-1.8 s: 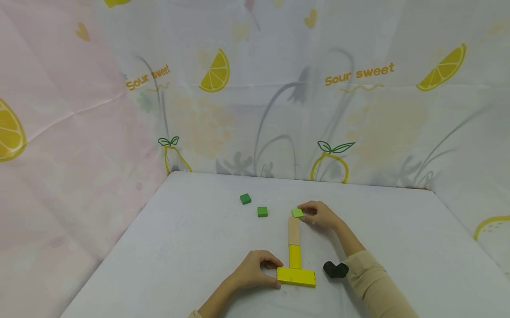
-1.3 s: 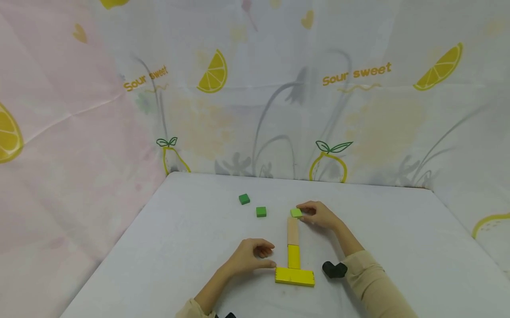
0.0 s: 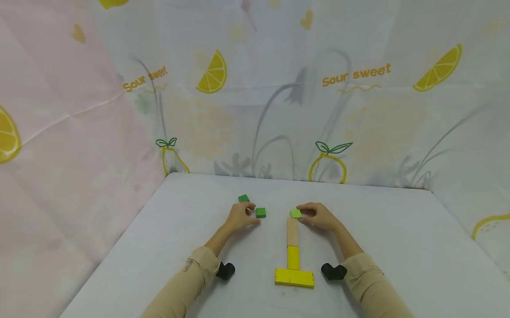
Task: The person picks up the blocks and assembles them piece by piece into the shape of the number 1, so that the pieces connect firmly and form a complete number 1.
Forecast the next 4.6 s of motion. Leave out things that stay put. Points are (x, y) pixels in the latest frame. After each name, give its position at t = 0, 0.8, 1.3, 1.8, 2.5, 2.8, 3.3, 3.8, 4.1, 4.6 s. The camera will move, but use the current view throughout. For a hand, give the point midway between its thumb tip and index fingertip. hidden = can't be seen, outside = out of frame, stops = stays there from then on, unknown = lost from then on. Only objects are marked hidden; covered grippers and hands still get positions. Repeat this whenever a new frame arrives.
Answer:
green square block: (261, 213) (262, 214) (268, 214) (275, 215) (281, 215) (282, 215) stops
left hand: (254, 216) (256, 216) (261, 217) (269, 217) (274, 217) (275, 217) stops

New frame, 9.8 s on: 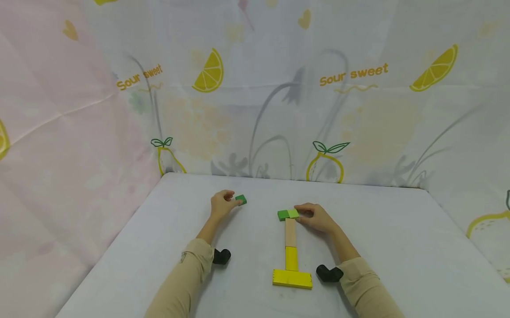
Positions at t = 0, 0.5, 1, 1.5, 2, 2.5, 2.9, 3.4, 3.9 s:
dark green square block: (241, 200) (241, 200) (241, 200) (243, 201) (251, 204) (261, 209) (267, 213) (271, 214) (272, 214)
left hand: (233, 198) (235, 200) (236, 201) (237, 202) (246, 205) (256, 211) (262, 215) (265, 216) (267, 216)

